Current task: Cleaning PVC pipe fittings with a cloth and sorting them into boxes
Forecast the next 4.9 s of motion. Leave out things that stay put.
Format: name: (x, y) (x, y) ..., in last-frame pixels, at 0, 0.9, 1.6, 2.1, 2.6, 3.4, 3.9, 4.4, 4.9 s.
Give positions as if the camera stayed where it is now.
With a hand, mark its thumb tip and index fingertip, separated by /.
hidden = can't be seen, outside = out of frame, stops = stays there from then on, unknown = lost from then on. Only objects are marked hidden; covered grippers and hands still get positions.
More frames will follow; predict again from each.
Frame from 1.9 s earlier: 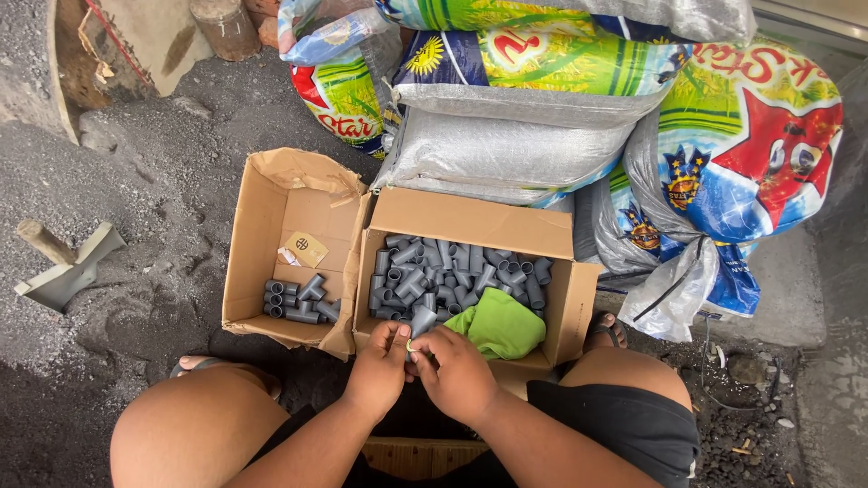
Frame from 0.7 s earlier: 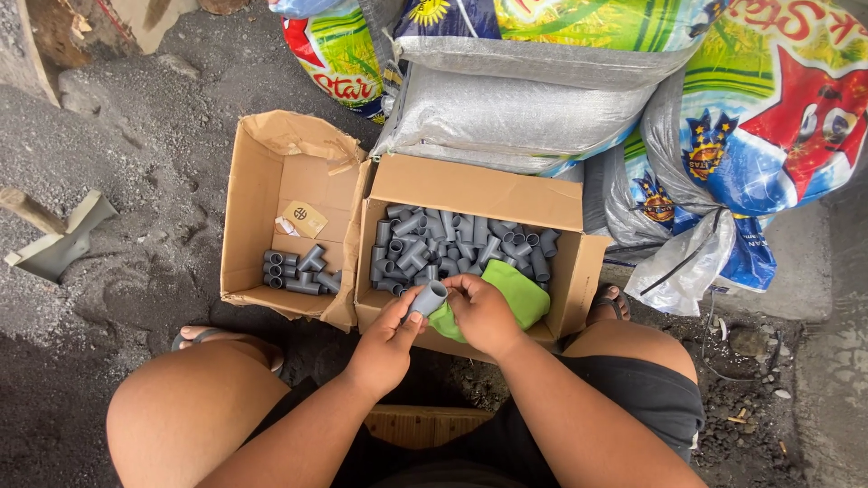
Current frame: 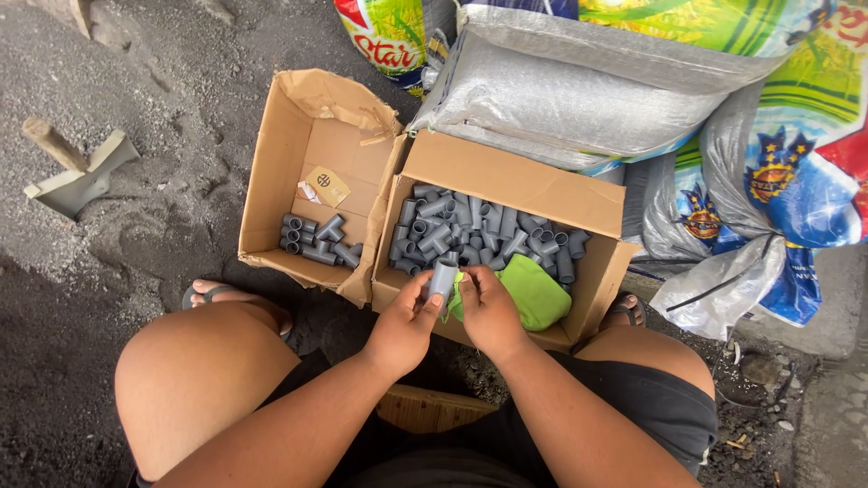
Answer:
green cloth: (529, 293) (486, 277) (587, 232) (595, 240) (566, 254) (545, 263) (519, 275) (508, 275) (508, 280)
gray PVC tee fitting: (442, 281) (357, 256) hidden hidden hidden hidden hidden hidden hidden
gray PVC tee fitting: hidden hidden hidden hidden hidden (452, 295) (444, 298) (429, 290) (439, 282)
left hand: (435, 295)/(433, 271) (367, 264)/(351, 256) (397, 279)/(390, 268) (440, 302)/(438, 282) (442, 283)/(441, 277) (469, 315)/(454, 286) (445, 308)/(450, 277) (430, 298)/(430, 275) (432, 305)/(427, 277)
right hand: (470, 278)/(459, 274) (486, 236)/(486, 252) (700, 214)/(677, 220) (683, 212)/(669, 215) (632, 231)/(618, 237) (486, 285)/(478, 274) (481, 286)/(472, 273) (456, 292)/(448, 275) (434, 319)/(431, 289)

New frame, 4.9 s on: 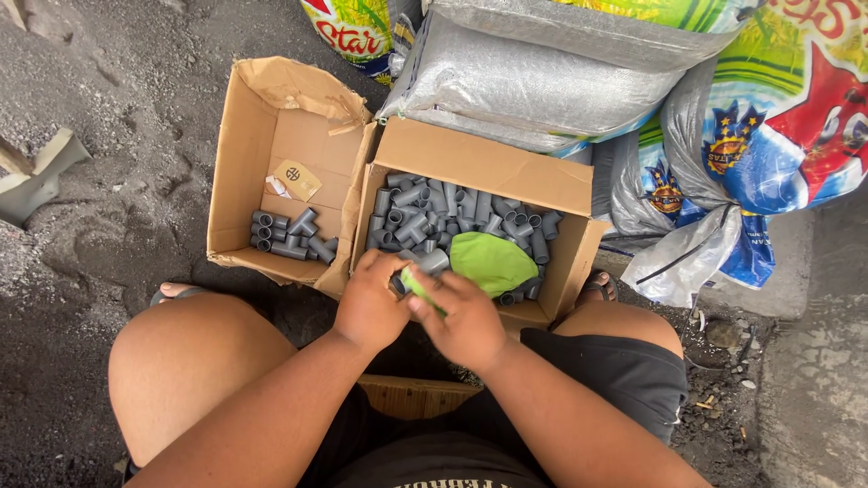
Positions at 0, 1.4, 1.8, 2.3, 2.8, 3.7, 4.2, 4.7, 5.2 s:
green cloth: (488, 263) (487, 263) (489, 266) (488, 266) (488, 267) (478, 278) (480, 275) (484, 277) (490, 274)
gray PVC tee fitting: (420, 270) (414, 279) (406, 273) (409, 300) (410, 305) (414, 305) (411, 303) (420, 308) (426, 324)
left hand: (415, 294)/(408, 266) (429, 293)/(417, 271) (406, 260)/(403, 250) (385, 251)/(401, 287) (389, 253)/(405, 285) (395, 292)/(395, 300) (398, 268)/(404, 290) (411, 273)/(409, 301) (426, 289)/(423, 311)
right hand: (417, 306)/(413, 277) (434, 283)/(427, 263) (429, 288)/(420, 268) (417, 293)/(407, 278) (417, 292)/(411, 270) (358, 370)/(374, 422) unknown

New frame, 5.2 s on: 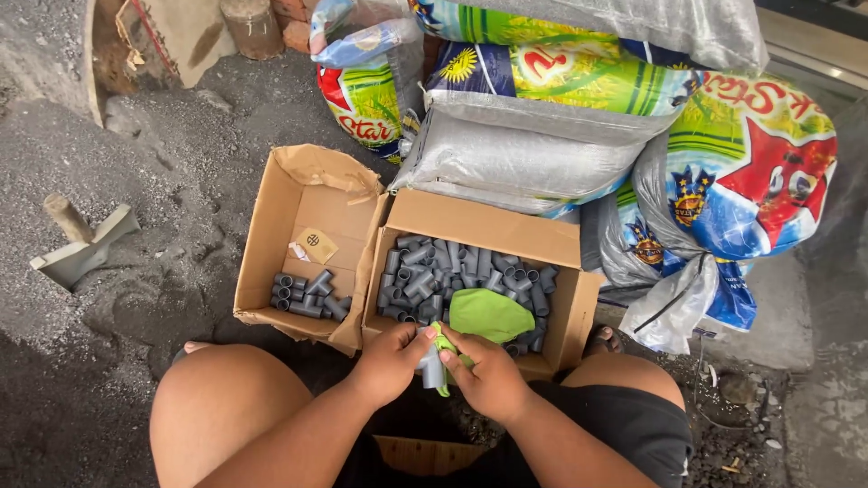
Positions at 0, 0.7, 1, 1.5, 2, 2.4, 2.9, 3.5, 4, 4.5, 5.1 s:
gray PVC tee fitting: (431, 365) (424, 362) (417, 365) (418, 362) (417, 355) (420, 349) (414, 345) (413, 347) (424, 338) (426, 340) (424, 346)
left hand: (431, 331)/(428, 353) (421, 307)/(429, 348) (416, 304)/(438, 326) (418, 321)/(418, 343) (412, 319)/(421, 338) (422, 330)/(417, 354) (424, 335)/(416, 346) (416, 333)/(413, 337) (433, 350)/(427, 323) (434, 363)/(428, 327) (426, 344)/(426, 329)
right hand: (444, 355)/(439, 325) (432, 347)/(429, 340) (428, 353)/(426, 344) (433, 350)/(434, 338) (431, 354)/(432, 346) (435, 349)/(437, 344) (429, 361)/(433, 360) (431, 356)/(423, 330) (442, 344)/(432, 331) (436, 360)/(426, 345) (433, 357)/(429, 342)

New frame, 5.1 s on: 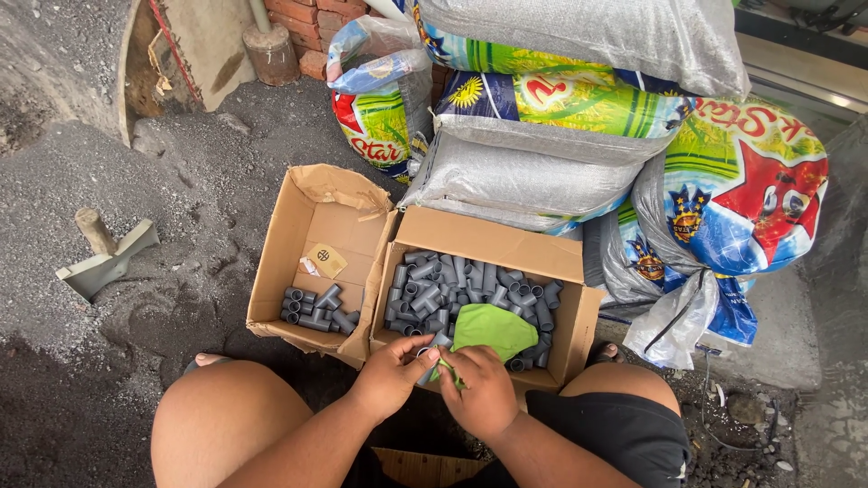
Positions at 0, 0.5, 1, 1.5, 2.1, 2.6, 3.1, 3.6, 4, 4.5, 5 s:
gray PVC tee fitting: (433, 355) (430, 357) (418, 363) (415, 355) (424, 358) (428, 358) (425, 356) (430, 352) (433, 353) (428, 354) (424, 367)
left hand: (436, 353)/(434, 338) (432, 350)/(433, 339) (406, 336)/(429, 348) (428, 344)/(425, 351) (424, 339)/(423, 343) (431, 344)/(425, 350) (427, 345)/(425, 369) (434, 358)/(437, 352) (435, 362)/(438, 357) (429, 357)/(425, 331) (418, 344)/(420, 376)
right hand: (442, 365)/(438, 350) (446, 357)/(441, 345) (431, 377)/(431, 373) (440, 365)/(438, 355) (442, 363)/(443, 355) (442, 362)/(442, 355) (442, 363)/(441, 354) (449, 361)/(447, 349) (450, 355)/(445, 344) (444, 361)/(439, 348) (430, 376)/(428, 365)

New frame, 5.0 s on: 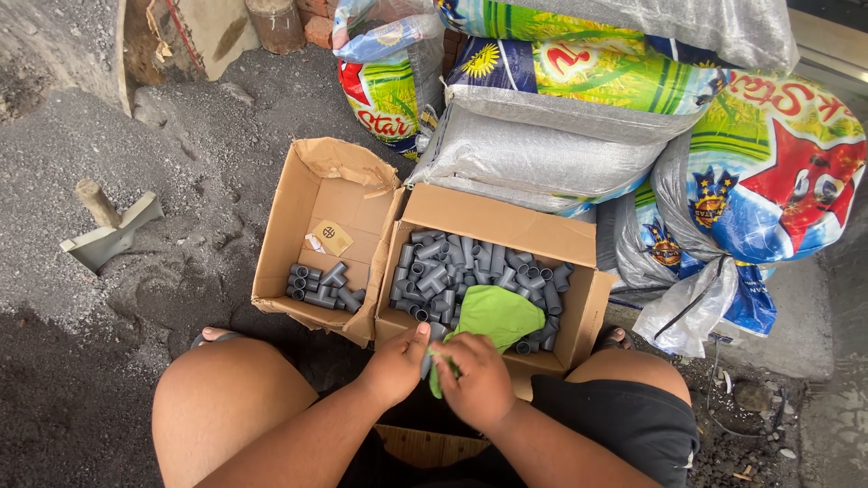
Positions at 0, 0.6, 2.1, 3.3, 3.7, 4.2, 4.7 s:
gray PVC tee fitting: (430, 348) (430, 344) (451, 357) (437, 346) stops
left hand: (424, 325)/(425, 357) (449, 346)/(445, 334) (459, 353)/(434, 351) (437, 339)/(431, 340) (445, 355)/(440, 338) stops
right hand: (436, 358)/(433, 347) (447, 346)/(438, 329) (438, 383)/(451, 379) (460, 338)/(449, 324) (444, 343)/(444, 332) (443, 346)/(436, 328) (453, 338)/(444, 329)

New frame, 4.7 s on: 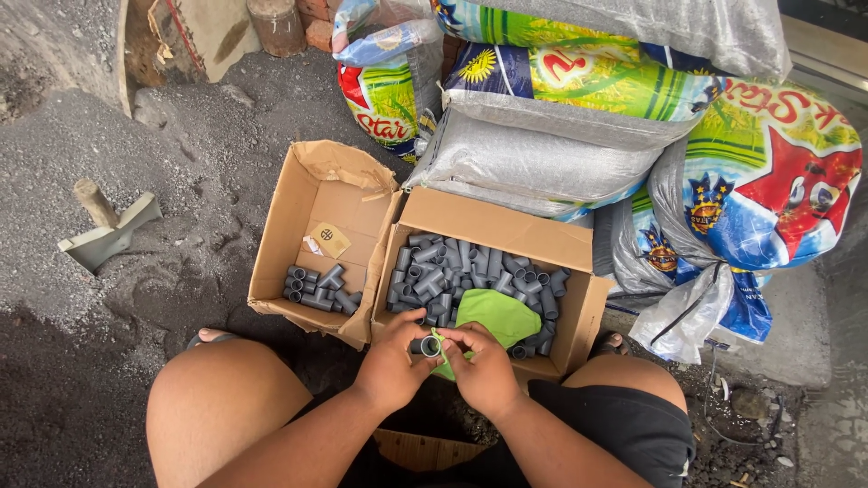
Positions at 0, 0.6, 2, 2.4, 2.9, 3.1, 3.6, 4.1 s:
gray PVC tee fitting: (427, 347) (422, 362) (423, 344) (419, 346) (412, 340) (420, 344) (430, 313) (452, 296)
left hand: (437, 359)/(432, 338) (420, 326)/(427, 332) (438, 337)/(433, 337) (422, 325)/(424, 331) (420, 325)/(422, 335) (408, 317)/(417, 331) (417, 307)/(423, 288) (442, 325)/(431, 282)
right hand: (447, 341)/(438, 332) (427, 359)/(423, 347) (440, 345)/(435, 348) (438, 346)/(441, 325) (431, 355)/(425, 334) (434, 348)/(431, 327) (448, 320)/(447, 299) (450, 315)/(447, 301)

